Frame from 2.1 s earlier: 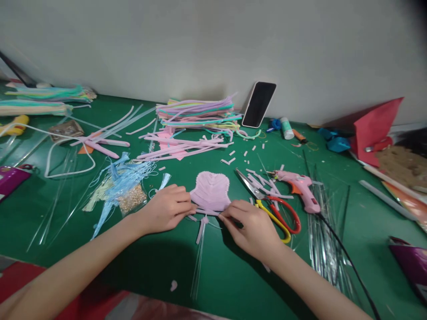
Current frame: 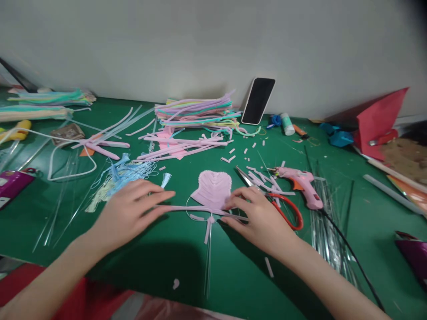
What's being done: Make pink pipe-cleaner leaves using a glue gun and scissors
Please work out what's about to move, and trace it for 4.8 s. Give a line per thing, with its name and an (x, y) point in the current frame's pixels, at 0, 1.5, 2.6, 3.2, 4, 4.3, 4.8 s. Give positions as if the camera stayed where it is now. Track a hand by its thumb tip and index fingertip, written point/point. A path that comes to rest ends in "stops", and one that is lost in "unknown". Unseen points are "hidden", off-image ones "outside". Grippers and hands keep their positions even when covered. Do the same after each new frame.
pair of long pink pipe cleaners: hidden hidden hidden hidden hidden (184, 149) (187, 131)
left hand: (168, 208)/(175, 197) (203, 229)/(207, 210) (209, 240)/(214, 214) (221, 267)/(223, 232) (194, 216)/(197, 209) (186, 214)/(196, 210) (186, 205)/(191, 203)
right hand: (224, 216)/(224, 210) (232, 221)/(239, 232) (248, 234)/(232, 215) (220, 212)/(217, 215) (207, 158)/(205, 160) (201, 142)/(198, 145) (204, 140)/(203, 138)

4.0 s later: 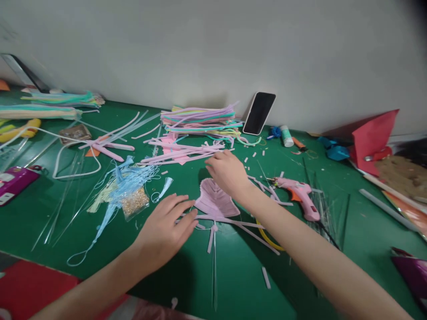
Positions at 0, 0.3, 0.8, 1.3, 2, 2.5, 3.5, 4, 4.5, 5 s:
pink pipe-cleaner leaf on clear stem: (216, 200) (216, 200) (216, 200) (216, 200) (216, 200) (216, 200) (219, 197) (217, 192) stops
pair of long pink pipe cleaners: hidden (188, 155) (192, 138) (188, 156) (215, 218) (269, 235) (288, 238) (275, 233) (259, 221) (261, 217)
left hand: (195, 221)/(199, 215) (187, 219)/(197, 216) (188, 210)/(192, 209) (188, 197)/(192, 191) (193, 193)/(199, 203) (216, 221)/(217, 228) (208, 223)/(208, 220) (209, 213)/(210, 215) (206, 208)/(207, 207) (198, 204)/(192, 209)
right hand: (210, 165)/(208, 166) (204, 149)/(201, 152) (208, 147)/(206, 146) (210, 177)/(213, 181) (233, 244)/(220, 216) (261, 230)/(257, 230) (273, 230)/(272, 235) (261, 228)/(259, 228) (247, 218)/(249, 220) (255, 218)/(256, 214)

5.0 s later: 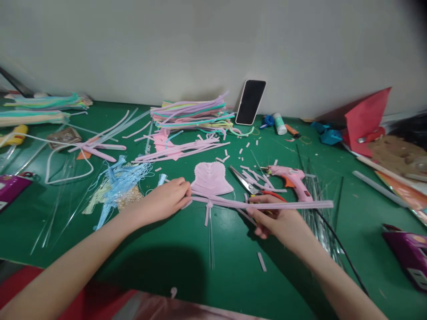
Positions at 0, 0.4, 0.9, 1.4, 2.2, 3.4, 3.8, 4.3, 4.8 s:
pair of long pink pipe cleaners: (254, 205) (242, 208) (213, 205) (207, 203) (209, 203) (211, 201) stops
left hand: (191, 198)/(186, 204) (192, 200)/(191, 194) (169, 199)/(169, 193) (154, 193)/(153, 194) (171, 185)/(169, 182) (208, 189)/(209, 189) (210, 189)/(212, 190) (218, 192)/(216, 189) (201, 189)/(202, 191)
right hand: (247, 207)/(250, 204) (252, 211)/(245, 201) (208, 211)/(203, 199) (239, 198)/(240, 200) (256, 212)/(251, 212) (232, 193)/(227, 194) (224, 184)/(221, 178) (220, 194)/(214, 193) (228, 186)/(227, 190)

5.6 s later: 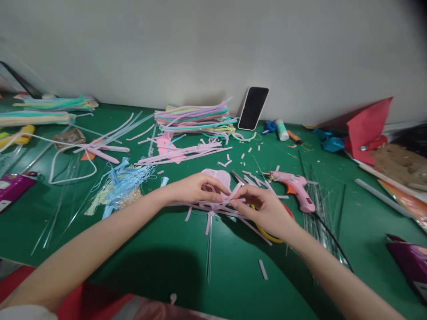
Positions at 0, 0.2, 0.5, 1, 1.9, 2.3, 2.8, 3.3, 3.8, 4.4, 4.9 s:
pair of long pink pipe cleaners: (218, 204) (219, 204) (221, 200) (213, 203) (210, 204) (206, 204) (206, 208) (208, 206) (210, 205) stops
left hand: (226, 200)/(229, 198) (227, 206)/(225, 202) (230, 205)/(228, 195) (211, 206)/(210, 203) (210, 203)/(213, 203) (198, 199)/(198, 197) (189, 202)/(199, 194) (204, 203)/(204, 205) (198, 204)/(195, 205) (195, 203)/(194, 204) (163, 199)/(159, 197)
right hand: (230, 202)/(230, 202) (230, 199)/(229, 201) (229, 198)/(228, 201) (246, 201)/(245, 205) (214, 200)/(213, 205) (211, 204)/(208, 208) (214, 208)/(212, 210) (213, 205)/(216, 211) (227, 206)/(222, 209) (229, 205)/(226, 209) (258, 223)/(258, 222)

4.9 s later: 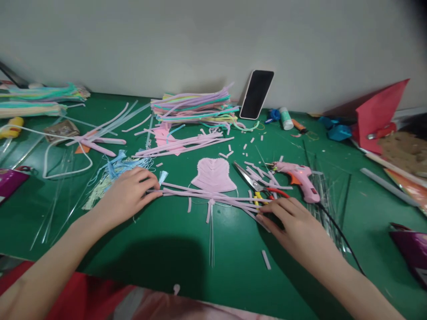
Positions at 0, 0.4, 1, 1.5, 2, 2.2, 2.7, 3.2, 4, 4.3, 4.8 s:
pink pipe-cleaner leaf on clear stem: (213, 178) (213, 179) (214, 181) (215, 178) (214, 177) (215, 177) (218, 177) (220, 176) (219, 177) (219, 177) (223, 175)
pair of long pink pipe cleaners: (212, 196) (213, 197) (214, 200) (213, 197) (212, 194) (213, 194) (217, 195) (220, 195) (217, 195) (217, 195) (222, 192)
left hand: (163, 193)/(159, 191) (158, 196)/(160, 189) (180, 206)/(193, 205) (193, 200)/(192, 200) (188, 195)/(192, 193) (183, 194)/(179, 194) (165, 183)/(161, 186) (208, 206)/(215, 196) (174, 191)/(169, 194) (198, 198)/(198, 195) (234, 196)/(232, 165)
right hand: (262, 216)/(262, 214) (266, 214)/(265, 216) (257, 192)/(261, 195) (234, 208)/(229, 203) (231, 197)/(219, 199) (234, 199)/(223, 200) (238, 201)/(228, 200) (246, 199)/(237, 201) (245, 197)/(233, 201) (244, 194)/(233, 200) (235, 195)/(223, 179)

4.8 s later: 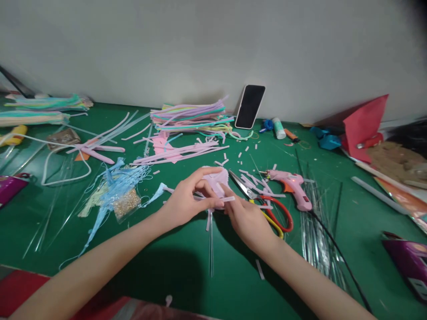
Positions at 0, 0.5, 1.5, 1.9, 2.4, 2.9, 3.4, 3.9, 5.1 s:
pink pipe-cleaner leaf on clear stem: (216, 182) (213, 181) (212, 185) (209, 188) (208, 194) (212, 184) (266, 169) (239, 181) (233, 186)
pair of long pink pipe cleaners: (216, 199) (213, 200) (211, 204) (210, 206) (206, 214) (207, 207) (245, 176) (216, 199) (217, 201)
left hand: (225, 203)/(224, 173) (222, 198)/(224, 200) (166, 203)/(164, 206) (163, 203)/(162, 208) (188, 217)/(191, 208) (194, 219)/(196, 195) (174, 156)/(195, 178) (222, 196)/(221, 197) (193, 165)/(201, 169)
right hand: (228, 202)/(217, 187) (224, 201)/(222, 198) (260, 206)/(262, 208) (264, 210)/(263, 215) (232, 205)/(233, 195) (224, 186)/(228, 188) (261, 177)/(264, 179) (238, 193)/(236, 189) (239, 194)/(239, 197)

